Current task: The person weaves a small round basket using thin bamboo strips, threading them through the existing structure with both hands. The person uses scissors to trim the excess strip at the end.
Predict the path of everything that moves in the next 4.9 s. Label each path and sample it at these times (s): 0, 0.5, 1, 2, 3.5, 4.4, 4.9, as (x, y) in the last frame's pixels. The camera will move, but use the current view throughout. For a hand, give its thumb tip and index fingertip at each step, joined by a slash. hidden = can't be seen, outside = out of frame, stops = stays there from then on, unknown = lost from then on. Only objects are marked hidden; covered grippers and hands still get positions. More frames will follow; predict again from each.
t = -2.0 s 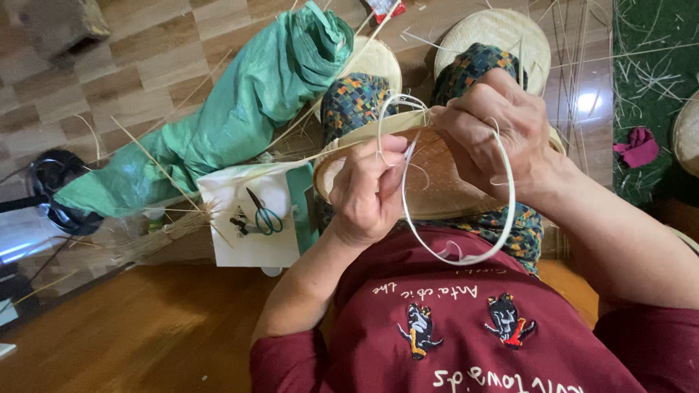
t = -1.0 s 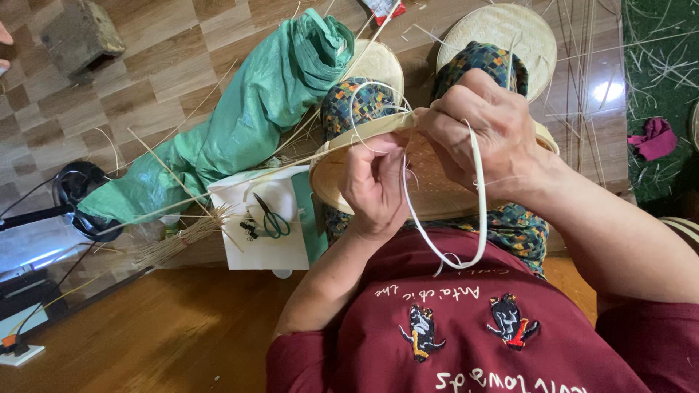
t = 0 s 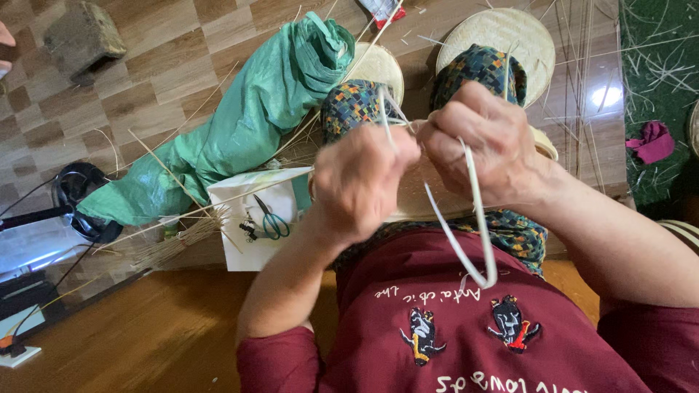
round woven bamboo basket: (430, 172) (429, 176) (428, 142) (433, 139) (439, 129) (443, 139) (436, 161)
thin white binding strip: (485, 284) (501, 276) (500, 272) (460, 262) (368, 277) (405, 146) (375, 6)
left hand: (414, 143)/(408, 150) (416, 112)/(400, 115) (421, 149)/(430, 139) (422, 150)/(424, 138) (437, 204)/(439, 213) (446, 127)/(449, 124) (433, 117)/(426, 119)
right hand: (429, 139)/(428, 134) (416, 151)/(427, 143) (427, 129)/(447, 124) (433, 118)/(454, 115) (424, 111)/(435, 90) (454, 126)/(463, 109) (444, 176)/(435, 159)

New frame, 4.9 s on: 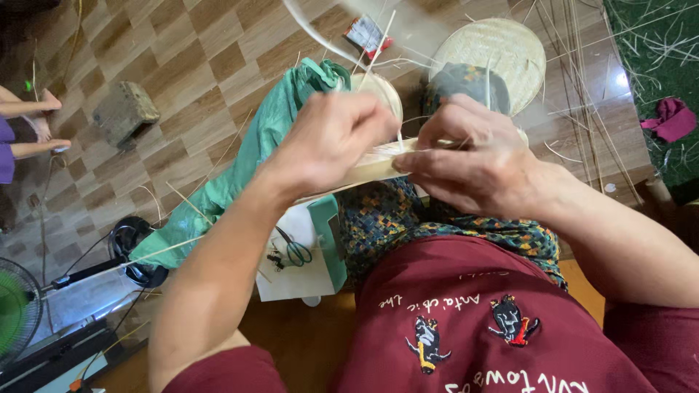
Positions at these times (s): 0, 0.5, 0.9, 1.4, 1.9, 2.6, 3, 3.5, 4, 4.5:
round woven bamboo basket: (402, 162) (406, 168) (405, 166) (408, 157) (413, 157) (416, 165) (416, 164) (413, 175) (415, 176) (423, 186)
thin white binding strip: (322, 42) (336, 57) (238, 117) (439, 98) (252, 102) (281, 144) (304, 151) (416, 162) (393, 173) (336, 150)
left hand: (392, 123)/(390, 127) (350, 183)/(344, 186) (104, 86)/(111, 93) (377, 174)/(371, 176) (179, 184)/(165, 160) (309, 207)/(300, 204) (314, 183)/(313, 170) (407, 148)/(407, 161) (387, 148)/(385, 175) (371, 223)/(372, 207)
right hand: (414, 174)/(398, 159) (437, 184)/(394, 179) (446, 168)/(392, 167) (409, 189)/(401, 170) (419, 174)/(418, 158) (419, 173)/(419, 159) (424, 174)/(428, 157) (416, 193)/(424, 177) (414, 207)/(417, 191) (418, 215)/(426, 197)

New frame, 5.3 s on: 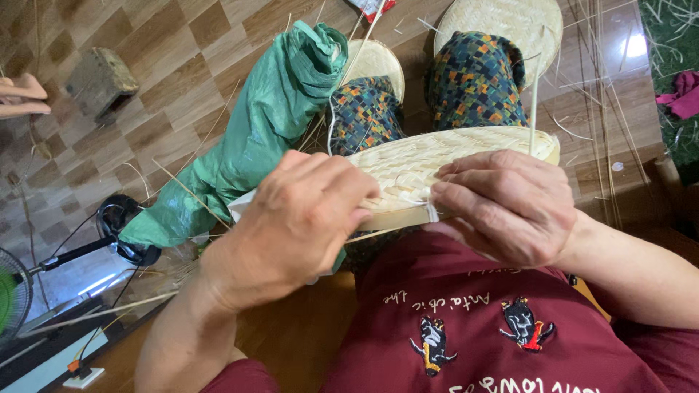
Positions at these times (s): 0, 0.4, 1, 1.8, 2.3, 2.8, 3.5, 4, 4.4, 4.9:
round woven bamboo basket: (435, 175) (431, 173) (429, 176) (422, 168) (398, 133) (376, 98) (414, 162) (426, 153) (430, 154) (445, 162)
thin white binding strip: (331, 131) (317, 128) (315, 144) hidden hidden hidden hidden hidden hidden hidden
green-handled scissors: (291, 229) (291, 229) (291, 229) (291, 229) (291, 229) (286, 217) (333, 219) (329, 214) (321, 204) (328, 183)
left hand: (367, 214)/(363, 202) (361, 204)/(366, 199) (357, 222)/(351, 220) (402, 132)/(391, 129) (222, 229)/(229, 229) (286, 206)/(278, 209) (331, 243)/(316, 216) (319, 238)/(298, 233) (288, 220)/(280, 215) (317, 210)/(312, 189)
right hand: (427, 210)/(435, 186) (428, 204)/(436, 183) (428, 209)/(430, 192) (416, 192)/(437, 179) unknown

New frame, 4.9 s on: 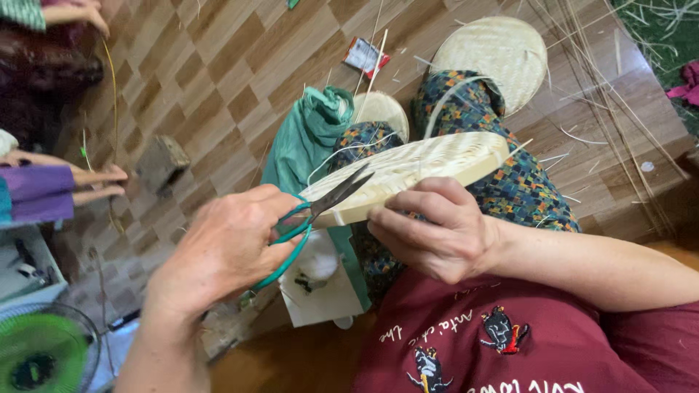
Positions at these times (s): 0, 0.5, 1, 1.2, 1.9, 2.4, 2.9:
round woven bamboo basket: (404, 178) (408, 179) (409, 177) (410, 175) (341, 146) (332, 184) (383, 219)
green-handled scissors: (309, 213) (329, 212) (336, 215) (332, 208) (308, 265) (310, 273) hidden
left hand: (299, 237)/(294, 219) (313, 235)/(308, 208) (323, 231)/(311, 218) (320, 227)/(309, 217) (323, 251)/(316, 253) (327, 259)/(314, 254) (252, 292)/(250, 258)
right hand: (384, 225)/(382, 223) (410, 238)/(400, 227) (414, 242)/(402, 229) (415, 239)/(402, 227) (326, 146)/(335, 120) (277, 168)/(290, 142) (293, 300)/(303, 292)

